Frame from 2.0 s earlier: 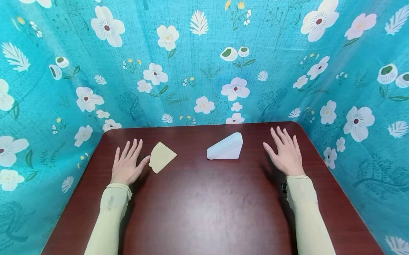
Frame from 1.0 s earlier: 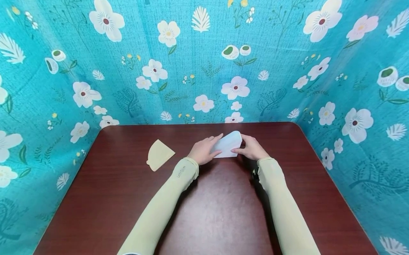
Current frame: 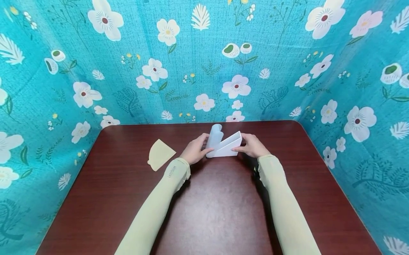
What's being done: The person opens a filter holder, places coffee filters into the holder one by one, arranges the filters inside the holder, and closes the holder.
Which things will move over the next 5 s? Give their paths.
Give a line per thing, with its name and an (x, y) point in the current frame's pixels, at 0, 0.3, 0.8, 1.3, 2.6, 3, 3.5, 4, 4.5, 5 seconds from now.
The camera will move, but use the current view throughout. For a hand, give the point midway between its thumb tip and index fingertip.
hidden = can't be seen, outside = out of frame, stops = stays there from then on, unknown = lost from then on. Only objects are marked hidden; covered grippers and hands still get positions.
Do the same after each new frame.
left hand: (216, 143) (208, 146) (198, 145) (194, 138) (183, 138) (160, 142) (158, 150) (159, 150) (160, 149) (157, 146)
right hand: (236, 145) (236, 145) (236, 145) (236, 145) (236, 130) stops

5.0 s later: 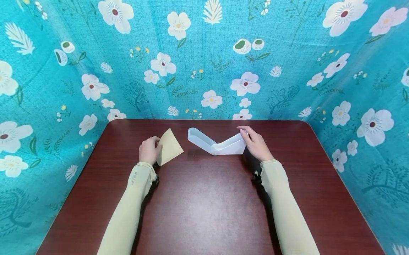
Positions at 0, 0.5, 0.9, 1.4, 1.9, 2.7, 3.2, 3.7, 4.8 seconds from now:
brown paper coffee filter: (169, 147) (168, 133) (170, 124) (179, 119) (199, 119) (209, 119) (215, 122) (222, 124) (234, 136)
left hand: (164, 142) (162, 130) (163, 122) (172, 118) (192, 118) (198, 122) (205, 121) (213, 122) (227, 134)
right hand: (242, 129) (242, 129) (242, 129) (238, 117) (211, 113) (220, 116) (226, 111) (236, 114) (245, 127)

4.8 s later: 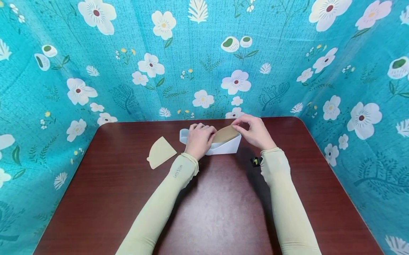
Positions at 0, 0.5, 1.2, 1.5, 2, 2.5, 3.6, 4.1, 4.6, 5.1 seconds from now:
left hand: (219, 134) (218, 137) (217, 140) (217, 140) (216, 139) (214, 133) (158, 139) (156, 146) stops
right hand: (236, 126) (235, 131) (234, 133) (234, 133) (234, 131) (235, 131) (233, 135) stops

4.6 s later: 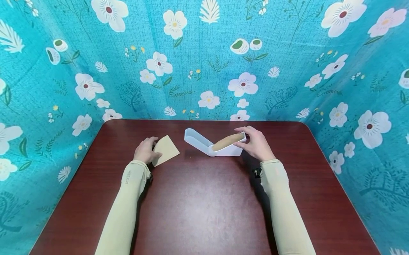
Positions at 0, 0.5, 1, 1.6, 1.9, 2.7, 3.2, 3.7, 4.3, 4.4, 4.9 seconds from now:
brown paper coffee filter: (166, 150) (165, 147) (165, 143) (165, 127) (165, 123) (173, 115) (187, 115) (196, 117) (205, 117) (206, 117) (214, 120)
left hand: (162, 145) (161, 145) (160, 140) (157, 127) (158, 123) (165, 116) (179, 115) (188, 117) (197, 116) (199, 117) (207, 120)
right hand: (238, 137) (238, 137) (238, 138) (238, 137) (239, 136) (243, 132) (246, 128) (243, 130) (248, 138) (247, 136) (236, 121)

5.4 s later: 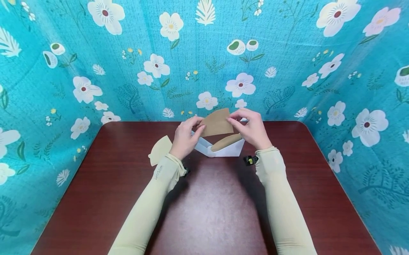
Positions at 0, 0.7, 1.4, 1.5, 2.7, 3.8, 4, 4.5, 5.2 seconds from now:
brown paper coffee filter: (217, 123) (224, 127) (226, 133) (227, 133) (226, 141) stops
left hand: (209, 124) (216, 125) (220, 128) (221, 130) (223, 140) (224, 142) (225, 142) (213, 139) (170, 131)
right hand: (230, 119) (236, 119) (239, 125) (239, 126) (238, 135) stops

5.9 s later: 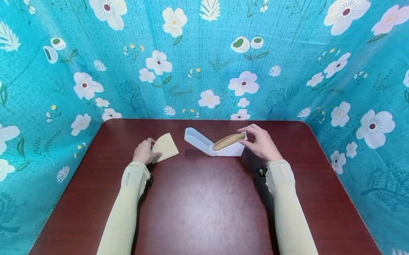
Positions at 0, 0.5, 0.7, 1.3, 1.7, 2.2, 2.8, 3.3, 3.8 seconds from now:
brown paper coffee filter: (165, 147) (166, 142) (168, 136) (171, 121) (196, 118) (216, 124) (226, 127) (230, 130) (232, 132)
left hand: (161, 148) (160, 141) (161, 136) (163, 122) (185, 119) (205, 125) (215, 127) (221, 129) (223, 131)
right hand: (243, 137) (243, 136) (242, 137) (240, 125) (231, 122) (230, 122) (239, 121) (243, 122) (244, 123)

